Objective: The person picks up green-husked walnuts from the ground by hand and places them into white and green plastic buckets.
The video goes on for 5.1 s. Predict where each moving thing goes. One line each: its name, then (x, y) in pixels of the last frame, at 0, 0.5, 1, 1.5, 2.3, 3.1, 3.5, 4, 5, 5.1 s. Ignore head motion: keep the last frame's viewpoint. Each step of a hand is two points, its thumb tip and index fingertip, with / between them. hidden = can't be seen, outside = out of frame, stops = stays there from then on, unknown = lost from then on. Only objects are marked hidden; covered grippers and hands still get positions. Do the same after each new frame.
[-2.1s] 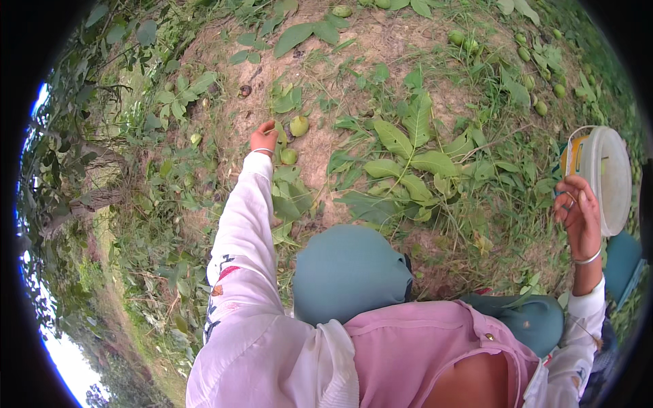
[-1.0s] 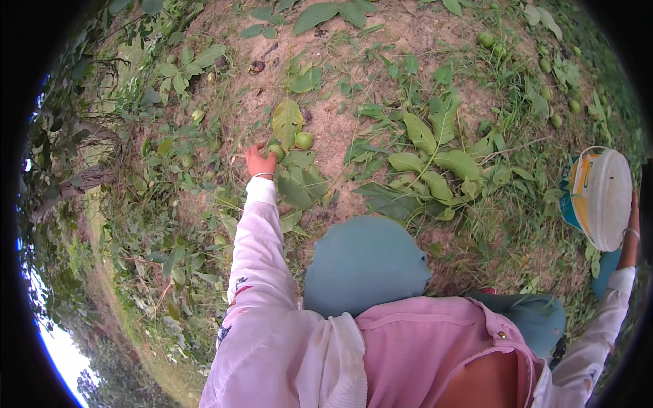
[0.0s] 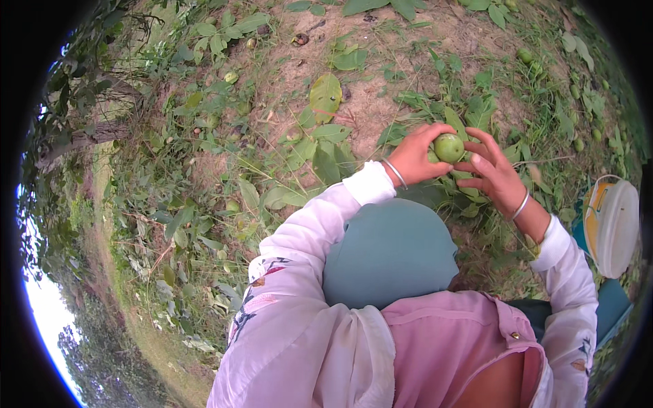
round green walnut: (448, 148) (475, 161) (457, 162) (468, 155) (468, 156) (472, 155) (468, 156) (537, 153) (643, 247) (640, 256)
yellowish green walnut: (295, 135) (266, 154) (241, 173) (219, 191) (242, 173) hidden hidden hidden (633, 191) (634, 204)
green-husked walnut: (233, 206) (233, 206) (233, 206) (230, 208) (242, 190) hidden hidden hidden (605, 220) (608, 231)
green-husked walnut: hidden hidden hidden hidden hidden (281, 196) hidden hidden (620, 178) (623, 193)
yellowish green walnut: hidden hidden hidden hidden hidden hidden hidden hidden (611, 198) (615, 211)
left hand: (446, 167)/(451, 129) (310, 137)/(298, 123) (225, 203)/(219, 205) (216, 193)/(224, 187) (238, 167)/(237, 164) (275, 180)/(262, 166) (273, 202)/(270, 182) (275, 200)/(277, 184) (620, 151)/(625, 174) (622, 166)/(628, 188)
right hand: (477, 159)/(470, 142) (479, 139)/(472, 145) (461, 141)/(452, 148) (475, 134)/(466, 141) (472, 131)/(463, 138) (475, 130)/(466, 136) (468, 130)/(459, 136) (547, 131)/(524, 130) (621, 240)/(641, 217) (618, 246)/(641, 227)

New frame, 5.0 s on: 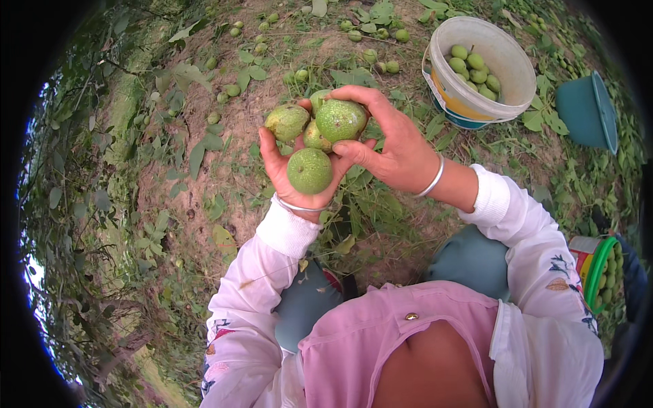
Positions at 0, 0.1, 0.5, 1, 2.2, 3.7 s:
round green walnut: (341, 119) (370, 115) (440, 113) hidden hidden hidden
yellowish green walnut: (286, 122) (310, 114) (398, 92) (470, 108) hidden hidden
green-husked walnut: (309, 170) (335, 162) (407, 140) (501, 115) hidden hidden
green-husked walnut: (321, 101) (346, 96) (420, 87) (467, 85) hidden hidden
yellowish green walnut: (316, 137) (341, 128) hidden hidden hidden hidden
left hand: (254, 130)/(307, 100) (276, 121)/(330, 93) (370, 90)/(408, 77) (484, 127)/(474, 97) (391, 180)/(398, 170) unknown
right hand: (345, 147)/(343, 91) (368, 144)/(369, 86) (435, 161)/(433, 117) (526, 101)/(494, 96) (617, 134)/(611, 128) outside

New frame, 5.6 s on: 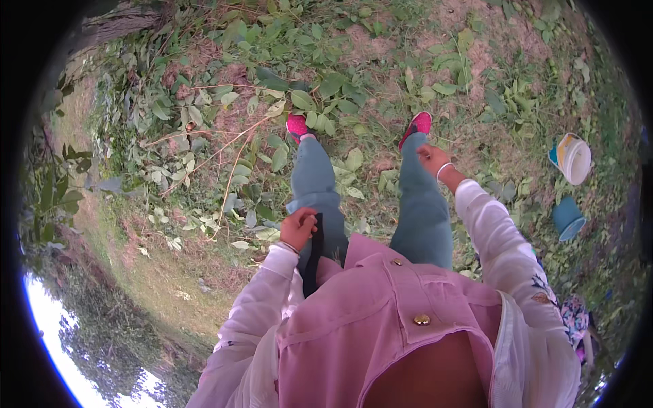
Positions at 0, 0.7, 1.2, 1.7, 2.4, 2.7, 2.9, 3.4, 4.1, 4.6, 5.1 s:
smooth green walnut: hidden (368, 130) (265, 191) (245, 212) (227, 196) (233, 198) (229, 208) (156, 258) (367, 338) (369, 250) (378, 36)
walnut with rotten brown husk: hidden hidden hidden hidden (198, 93) (193, 81) (189, 70) (121, 189) (405, 345) (408, 221) (407, 12)
left hand: (312, 215)/(315, 211) (297, 201)/(299, 198) (256, 191)/(268, 182) (241, 209)/(245, 200) (230, 199)/(232, 186) (232, 198)/(234, 187) (225, 207)/(226, 197) (150, 256)/(147, 238) (384, 339)/(418, 322) (382, 209)/(430, 202) outside/(414, 8)
right hand: (424, 156)/(421, 151) (364, 134)/(364, 124) (266, 197)/(257, 179) (215, 111)/(214, 108) (201, 95)/(196, 93) (205, 63)/(205, 56) (182, 70)/(184, 63) (115, 188)/(116, 175) (401, 350)/(423, 340) (505, 251)/(510, 239) (519, 111)/(514, 105)

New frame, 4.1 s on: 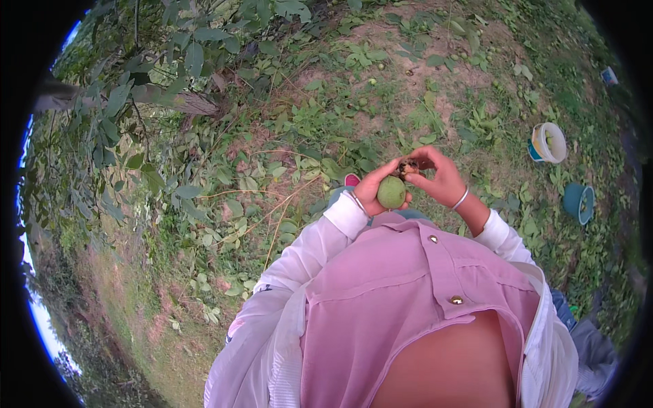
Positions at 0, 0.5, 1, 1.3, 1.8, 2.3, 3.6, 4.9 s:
smooth green walnut: (391, 192) (370, 144) (347, 84) (369, 67) (346, 75) (327, 103) (327, 81) (323, 84)
walnut with rotten brown husk: (408, 168) (379, 126) (354, 75) (374, 62) (352, 73) (329, 103) (328, 81) (316, 82)
large green walnut: hidden hidden hidden hidden hidden (356, 107) (342, 72) (329, 88)
left hand: (390, 160)/(411, 164) (365, 120)/(385, 120) (342, 70)/(357, 74) (365, 56)/(377, 62) (345, 68)/(355, 75) (323, 101)/(332, 105) (317, 80)/(332, 80) (311, 84)/(320, 83)
right hand: (410, 176)/(413, 157) (466, 152)/(465, 147) (434, 97)/(433, 98) (436, 89)/(434, 90) (395, 98)/(395, 99) (350, 111)/(349, 106) (346, 69)/(340, 74) (383, 71)/(384, 67)

